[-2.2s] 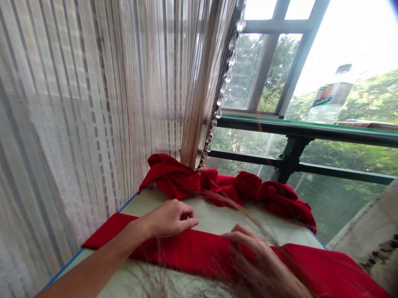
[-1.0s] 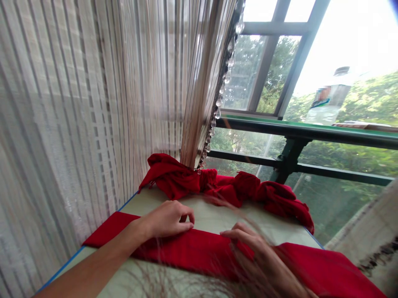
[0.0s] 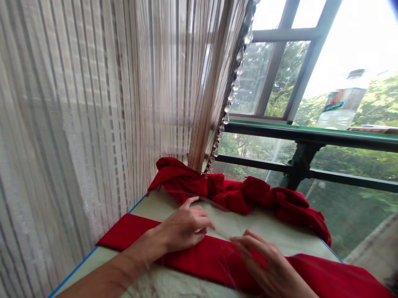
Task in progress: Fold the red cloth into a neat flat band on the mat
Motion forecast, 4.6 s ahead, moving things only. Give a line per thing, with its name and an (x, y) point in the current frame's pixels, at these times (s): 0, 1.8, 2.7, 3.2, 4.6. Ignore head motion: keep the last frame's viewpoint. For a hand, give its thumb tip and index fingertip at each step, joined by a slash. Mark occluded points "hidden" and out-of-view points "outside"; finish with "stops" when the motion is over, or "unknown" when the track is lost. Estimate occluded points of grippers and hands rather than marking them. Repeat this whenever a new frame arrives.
red cloth folded into a band: (216, 260) (202, 256) (230, 263) (223, 261) (229, 257)
left hand: (203, 232)/(213, 233) (192, 225)/(200, 223) (175, 262)/(181, 226) (176, 260)/(182, 226) (222, 268)/(228, 230)

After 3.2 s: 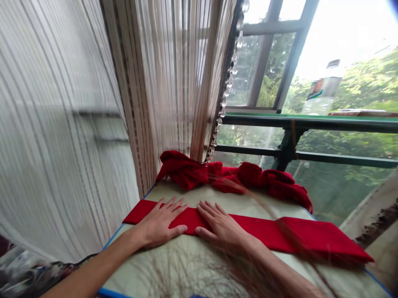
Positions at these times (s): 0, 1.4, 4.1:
left hand: (187, 230)/(189, 207) (223, 232)/(227, 206) (221, 230)/(226, 227)
right hand: (193, 232)/(196, 207) (229, 235)/(223, 207) (227, 236)/(221, 210)

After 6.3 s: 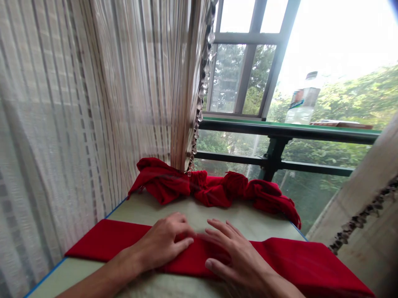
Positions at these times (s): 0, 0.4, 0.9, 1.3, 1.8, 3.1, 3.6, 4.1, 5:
left hand: (191, 242)/(197, 239) (194, 285)/(199, 228) (194, 253)/(200, 228) (192, 247)/(207, 242) (193, 265)/(196, 263) (199, 271)/(203, 230) (203, 273)/(207, 232) (201, 274)/(205, 233) unknown
right hand: (205, 265)/(201, 234) (203, 275)/(202, 235) (205, 269)/(202, 234) (207, 263)/(197, 236) unknown

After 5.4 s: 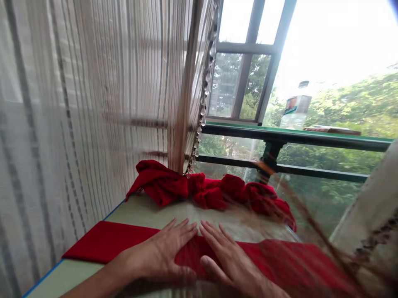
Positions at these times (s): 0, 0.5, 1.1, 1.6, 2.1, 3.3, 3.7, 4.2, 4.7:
left hand: (196, 285)/(200, 230) (195, 289)/(199, 228) (195, 289)/(199, 229) (194, 289)/(198, 229) (195, 260)/(198, 229) (166, 220)/(172, 217) (175, 228)/(176, 211) (190, 242)/(190, 220) (199, 265)/(198, 231)
right hand: (199, 263)/(194, 227) (197, 272)/(195, 230) (198, 270)/(197, 231) (198, 269)/(196, 230) (201, 260)/(197, 232) (201, 266)/(196, 237) stops

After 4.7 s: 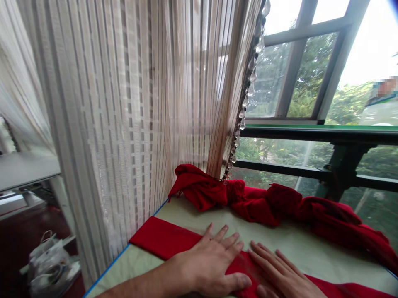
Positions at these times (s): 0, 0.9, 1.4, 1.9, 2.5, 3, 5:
left hand: (256, 287)/(246, 245) (239, 258)/(240, 232) outside/(254, 253) (252, 296)/(250, 248) outside/(252, 247) outside/(246, 243) (165, 241)/(169, 223)

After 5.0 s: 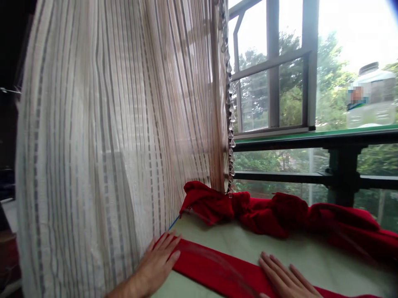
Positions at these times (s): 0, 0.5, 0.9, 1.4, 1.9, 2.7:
red cloth folded into a band: (252, 280) (251, 276) (251, 281) (255, 284) (257, 284) (269, 281)
left hand: (178, 253)/(181, 237) (178, 225)/(179, 222) (196, 245)/(198, 229) (207, 248)/(205, 230) (217, 262)/(218, 242) (252, 257)/(252, 266)

